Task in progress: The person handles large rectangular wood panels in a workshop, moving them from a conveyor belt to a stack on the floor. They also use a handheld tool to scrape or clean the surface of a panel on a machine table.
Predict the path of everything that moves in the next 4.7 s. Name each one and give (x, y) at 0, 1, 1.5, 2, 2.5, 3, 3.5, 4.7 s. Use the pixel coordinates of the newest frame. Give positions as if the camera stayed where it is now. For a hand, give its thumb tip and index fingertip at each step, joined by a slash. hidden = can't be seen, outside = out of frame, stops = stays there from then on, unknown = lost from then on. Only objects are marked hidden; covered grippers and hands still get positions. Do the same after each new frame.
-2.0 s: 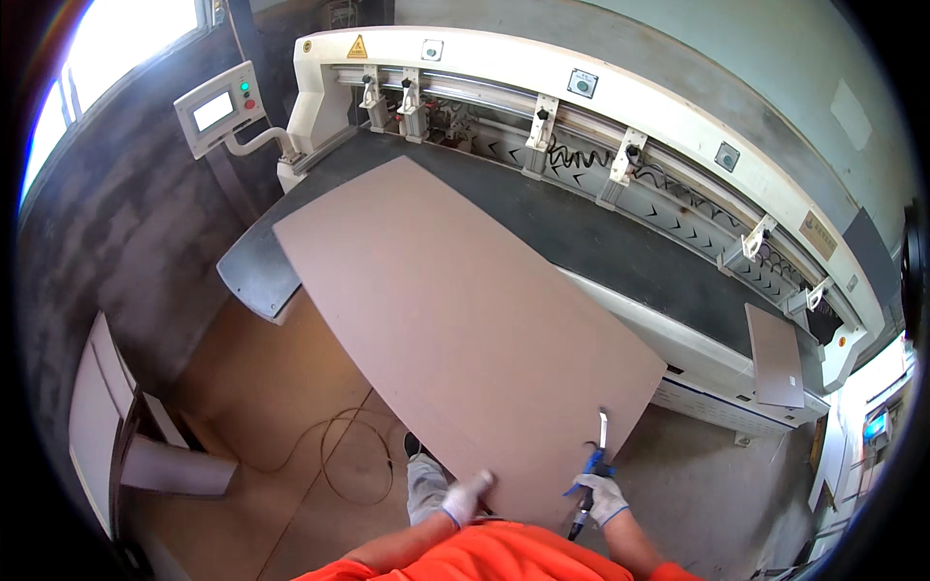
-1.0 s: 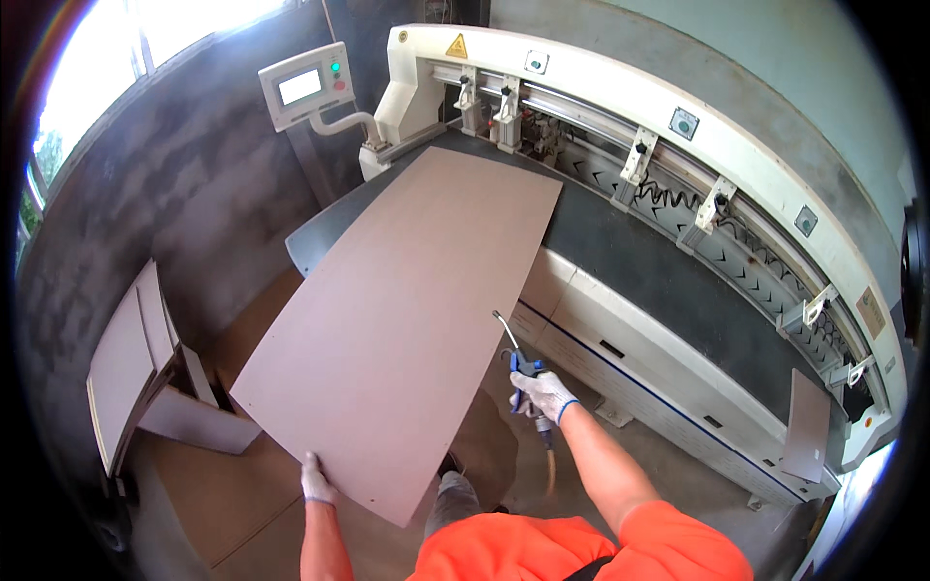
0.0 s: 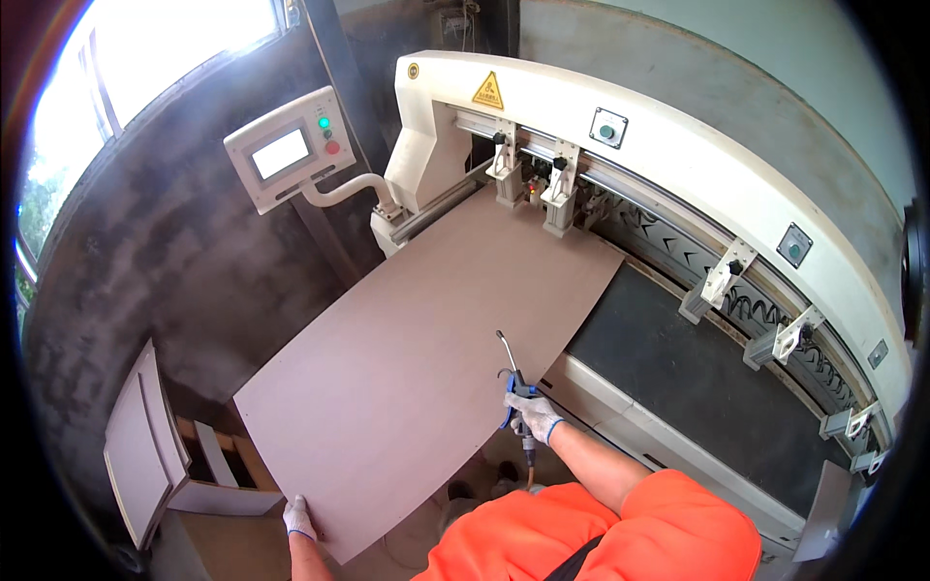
large pinkish-brown wood panel: (429, 356) (435, 356) (433, 361) (436, 359) (414, 370) stops
blue air blow gun with hose: (520, 389) (621, 208) (690, 495) (582, 358) (620, 355) (542, 484) outside (490, 471)
left hand: (300, 495)/(301, 492) (297, 487)/(303, 489) (299, 490)/(304, 494) (344, 488)/(316, 489) (535, 440)/(507, 416) outside unknown
right hand: (506, 396)/(509, 407) (618, 225)/(634, 234) (688, 478)/(686, 480) (583, 380)/(599, 384) (620, 365)/(637, 363) (558, 493)/(566, 483) outside/(611, 573) (487, 482)/(496, 477)

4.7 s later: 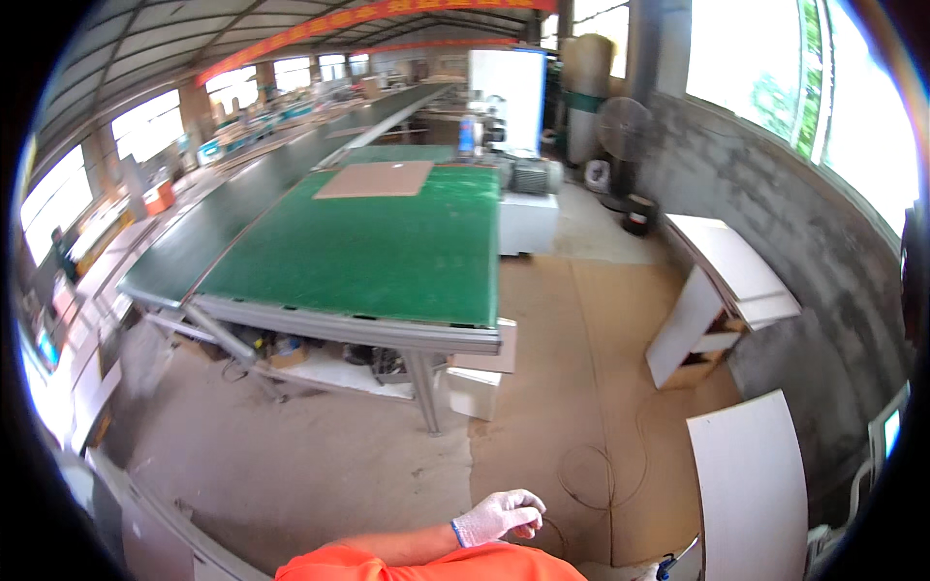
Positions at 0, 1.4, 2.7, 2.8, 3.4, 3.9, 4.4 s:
large pinkish-brown wood panel: (753, 494) (753, 494) (794, 529) (793, 533) (777, 480) (693, 432) (436, 388)
blue air blow gun with hose: (667, 565) outside outside hidden hidden hidden hidden
left hand: (535, 511)/(541, 512) (669, 475)/(661, 482) (689, 456)/(689, 461) (690, 458)/(689, 464) (572, 438)/(572, 447) (556, 440)/(552, 449) (440, 457)/(450, 472)
right hand: (663, 559)/(654, 567) outside outside outside (732, 550)/(750, 549) (770, 504)/(770, 522) (774, 363)/(781, 379)

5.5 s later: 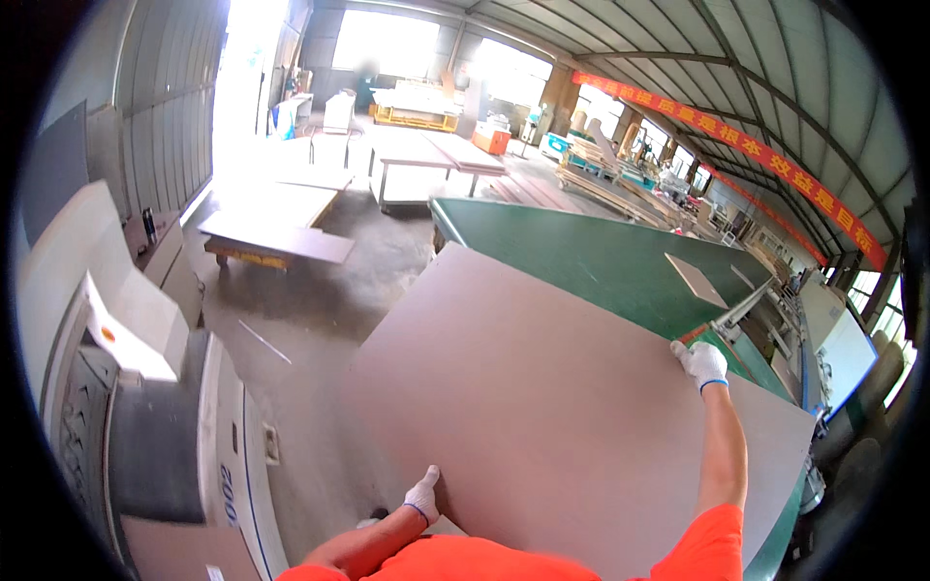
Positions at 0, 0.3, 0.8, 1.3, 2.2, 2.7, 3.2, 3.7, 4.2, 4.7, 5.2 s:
large pinkish-brown wood panel: (567, 414) (511, 329) (469, 260) (456, 209) (465, 180) (465, 173) (457, 159) (445, 143) stops
left hand: (435, 463)/(450, 471) (403, 375)/(416, 382) (382, 282)/(392, 285) (395, 210)/(396, 221) (428, 173)/(426, 179) (440, 170)/(439, 177) (421, 164)/(415, 163) (379, 162)/(366, 157) (364, 164)/(354, 172) (369, 164)/(359, 171) (388, 163)/(388, 169)
right hand: (675, 345)/(692, 361) (600, 264)/(620, 280) (505, 184)/(520, 195) (506, 167)/(517, 177) (507, 176)/(513, 184) (504, 179)/(511, 185) (467, 165)/(477, 165) (466, 168)/(475, 170) (460, 168)/(472, 173) (464, 166)/(475, 172) (473, 161)/(484, 167)

